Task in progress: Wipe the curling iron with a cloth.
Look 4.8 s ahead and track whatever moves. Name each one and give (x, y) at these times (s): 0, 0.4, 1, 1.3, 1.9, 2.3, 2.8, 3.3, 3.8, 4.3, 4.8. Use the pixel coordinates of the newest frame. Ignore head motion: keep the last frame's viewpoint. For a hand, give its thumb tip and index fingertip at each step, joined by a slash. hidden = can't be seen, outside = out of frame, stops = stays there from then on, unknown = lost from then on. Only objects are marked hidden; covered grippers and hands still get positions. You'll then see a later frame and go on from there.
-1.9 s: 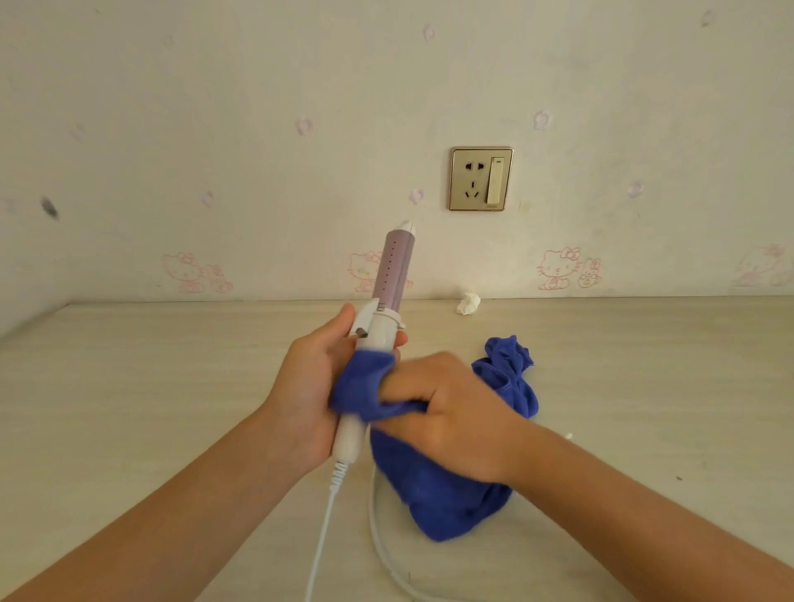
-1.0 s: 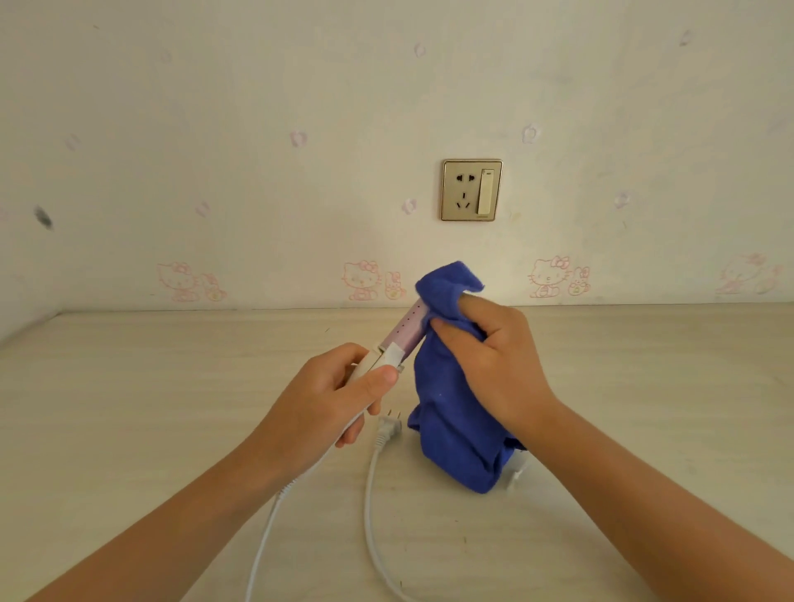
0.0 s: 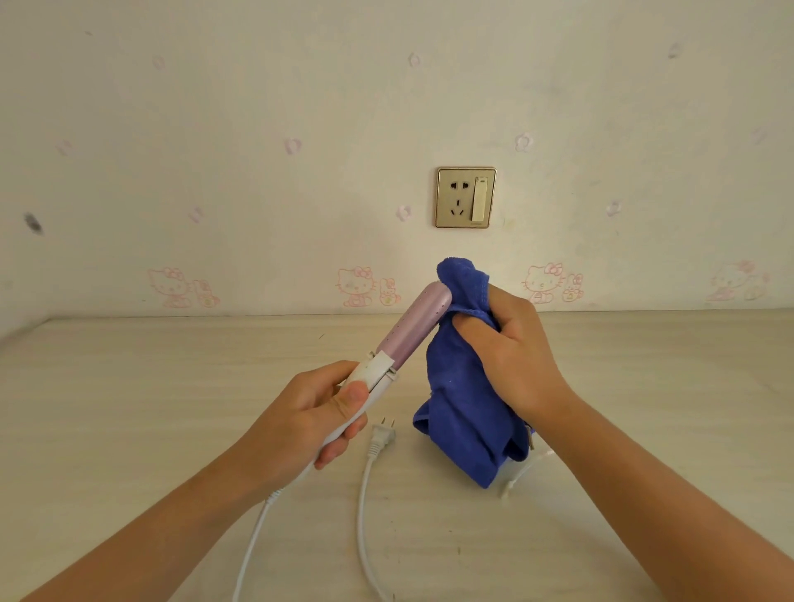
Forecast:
white and purple curling iron: (368, 381) (367, 379) (376, 377) (376, 376) (369, 369) (384, 384) (372, 365) (362, 368) (367, 372) (374, 382) (381, 381)
blue cloth: (466, 379) (451, 404) (456, 392) (449, 401) (431, 407) (452, 387) (432, 403) (429, 416) (435, 402) (450, 393) (460, 384)
left hand: (366, 379)/(385, 395) (362, 372)/(387, 387) (366, 372)/(392, 392) (368, 373)/(395, 388) (361, 370)/(385, 385) (378, 383)/(404, 400) (365, 364)/(388, 382) (356, 361)/(377, 382) (366, 364)/(382, 390) (372, 374)/(393, 392) (379, 371)/(400, 390)
right hand: (464, 316)/(470, 331) (432, 342)/(438, 363) (441, 316)/(444, 267) (441, 319)/(433, 359) (420, 334)/(405, 312) (458, 306)/(445, 294) (415, 341)/(418, 304) (404, 352)/(396, 331) (421, 341)/(416, 322) (443, 329)/(434, 305) (458, 315)/(450, 293)

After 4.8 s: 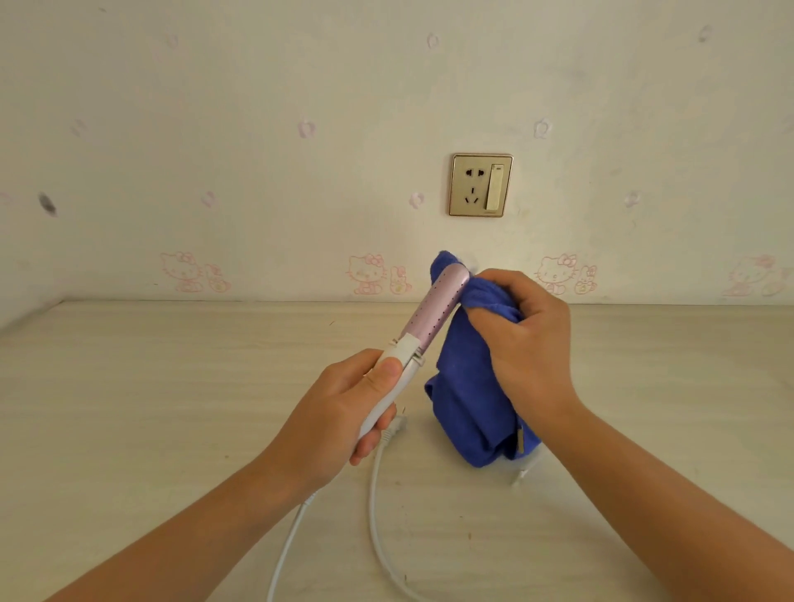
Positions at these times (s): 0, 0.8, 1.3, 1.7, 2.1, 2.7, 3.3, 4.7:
white and purple curling iron: (396, 366) (373, 356) (375, 360) (385, 362) (394, 372) (391, 376) (350, 337) (395, 382)
blue cloth: (474, 372) (439, 410) (438, 408) (448, 391) (477, 366) (488, 357) (477, 372) (485, 370)
left hand: (395, 356)/(415, 376) (372, 345)/(385, 375) (375, 350)/(384, 378) (383, 355)/(395, 384) (395, 362)/(406, 397) (392, 363)/(404, 389) (334, 319)/(382, 352) (389, 372)/(401, 405)
right hand: (474, 303)/(466, 280) (419, 345)/(406, 323) (421, 347)/(404, 331) (438, 329)/(426, 313) (480, 294)/(472, 282) (503, 284)/(497, 289) (480, 295)/(475, 286) (484, 294)/(466, 281)

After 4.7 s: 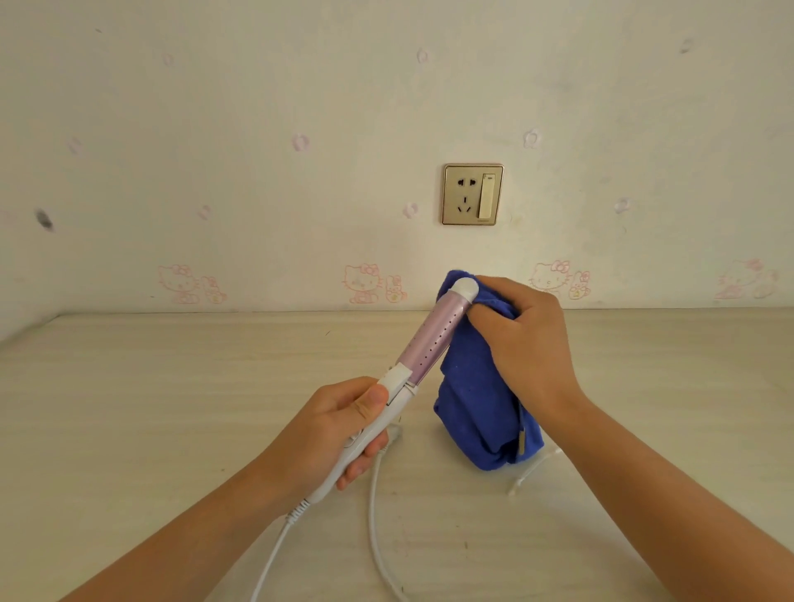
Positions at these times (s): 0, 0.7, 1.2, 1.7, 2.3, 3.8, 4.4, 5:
white and purple curling iron: (390, 392) (381, 377) (384, 377) (388, 389) (386, 385) (389, 379) (391, 378) (389, 387)
blue cloth: (479, 379) (443, 404) (448, 403) (463, 386) (459, 394) (459, 387) (465, 380) (471, 375)
left hand: (384, 383)/(396, 416) (374, 368)/(390, 397) (380, 364)/(397, 396) (381, 375)/(398, 407) (379, 372)/(391, 405) (386, 368)/(397, 398) (388, 374)/(405, 393) (387, 379)/(401, 402)
right hand: (477, 303)/(458, 291) (429, 337)/(412, 329) (432, 330)/(424, 316) (458, 314)/(450, 297) (444, 324)/(435, 306) (456, 313)/(449, 294) (465, 306)/(459, 285) (477, 300)/(472, 282)

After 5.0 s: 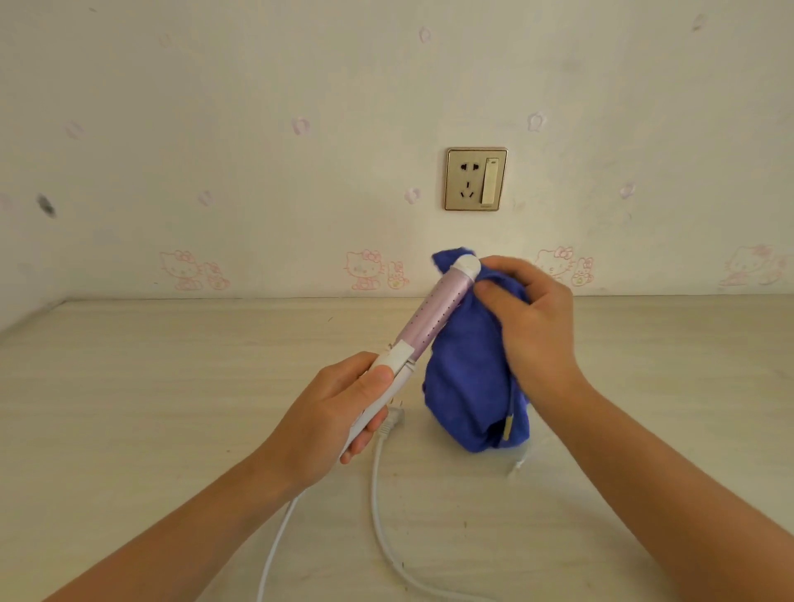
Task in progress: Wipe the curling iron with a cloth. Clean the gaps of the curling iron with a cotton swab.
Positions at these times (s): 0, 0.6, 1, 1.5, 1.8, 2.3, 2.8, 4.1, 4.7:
white and purple curling iron: (390, 371) (378, 365) (319, 376) (315, 387) (314, 395) stops
blue cloth: (471, 360) (460, 374) (549, 292) (535, 344) (565, 346) stops
cotton swab: (524, 458) (524, 458) (524, 458) (524, 458) (524, 458) (543, 446) (488, 441) (491, 419) (490, 415)
left hand: (388, 363)/(402, 386) (379, 360)/(390, 374) (337, 395)/(332, 369) (330, 384)/(315, 356) (517, 466)/(486, 441) (525, 440)/(513, 442) (480, 435)/(482, 447) (486, 408)/(472, 430) (479, 406)/(474, 421)
right hand: (478, 286)/(473, 267) (459, 303)/(450, 289) (549, 237)/(539, 217) (541, 343)/(521, 324) (558, 418)/(539, 400) (552, 437)/(557, 443) (496, 438)/(500, 452) (496, 408)/(539, 446) (499, 405)/(524, 444)

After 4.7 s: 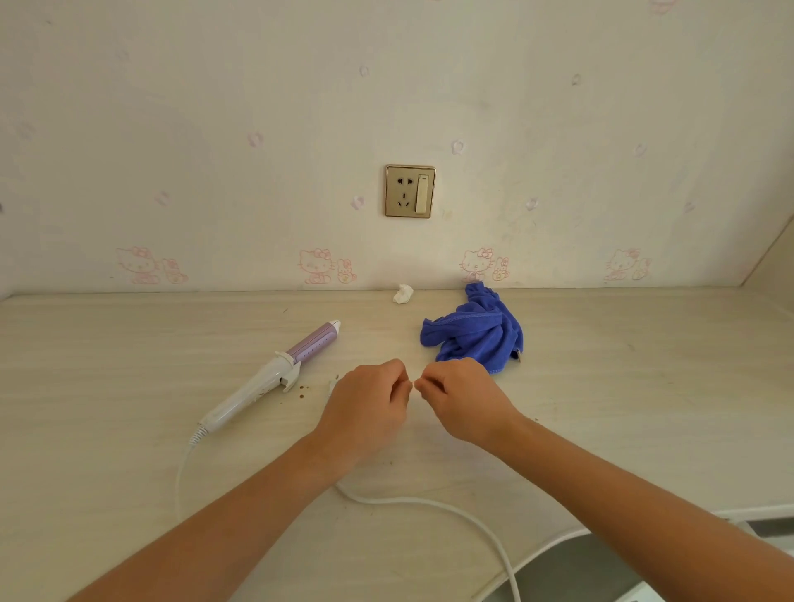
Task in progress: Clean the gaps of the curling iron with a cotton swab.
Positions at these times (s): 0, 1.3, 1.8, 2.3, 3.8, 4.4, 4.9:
white and purple curling iron: (272, 374) (272, 374) (272, 374) (272, 374) (315, 364) (311, 353) (314, 353)
cotton swab: (413, 384) (413, 403) (406, 390) (414, 396) (338, 360) (328, 351) (332, 352)
left hand: (405, 377)/(402, 389) (406, 394)/(401, 410) (401, 384)/(393, 402) (409, 393)/(406, 408) (307, 360)/(326, 373) (301, 358)/(321, 358) (304, 362)/(321, 358)
right hand: (421, 376)/(437, 403) (418, 406)/(432, 424) (413, 395)/(442, 401) (421, 398)/(422, 413) (352, 367)/(337, 361) (338, 354)/(333, 357) (341, 353)/(338, 357)

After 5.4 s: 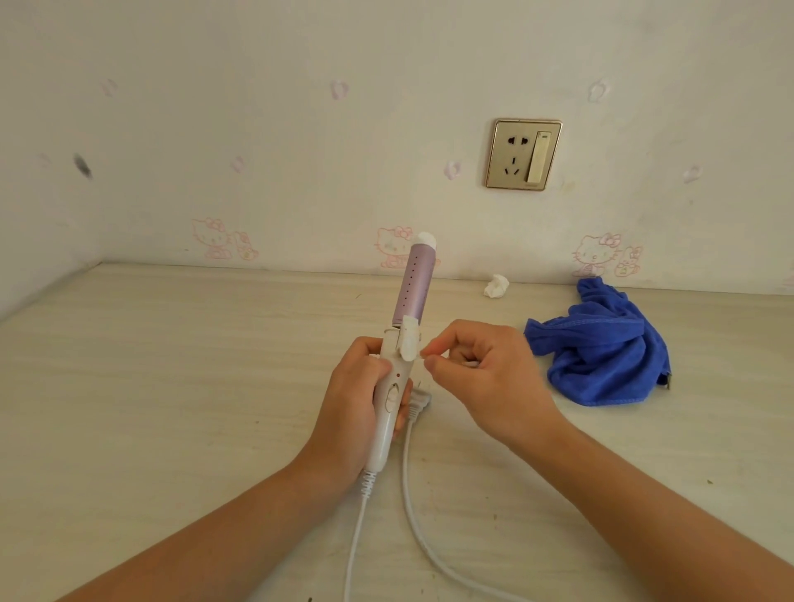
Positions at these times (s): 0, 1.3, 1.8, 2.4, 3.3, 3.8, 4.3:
white and purple curling iron: (398, 355) (410, 367) (390, 365) (393, 361) (382, 362) stops
cotton swab: (421, 356) (439, 336) (420, 356) (396, 396) (388, 430) (386, 448) (390, 396)
left hand: (386, 365)/(407, 360) (395, 381)/(417, 381) (370, 341)/(408, 375) (387, 349)/(404, 360) (369, 347)/(396, 377) (380, 344)/(392, 382) (374, 325)/(404, 357)
right hand: (429, 356)/(425, 363) (449, 341)/(447, 347) (433, 360)/(430, 366) (411, 394)/(408, 399) (400, 423)/(396, 429) (398, 439)/(394, 445) (407, 396)/(399, 400)

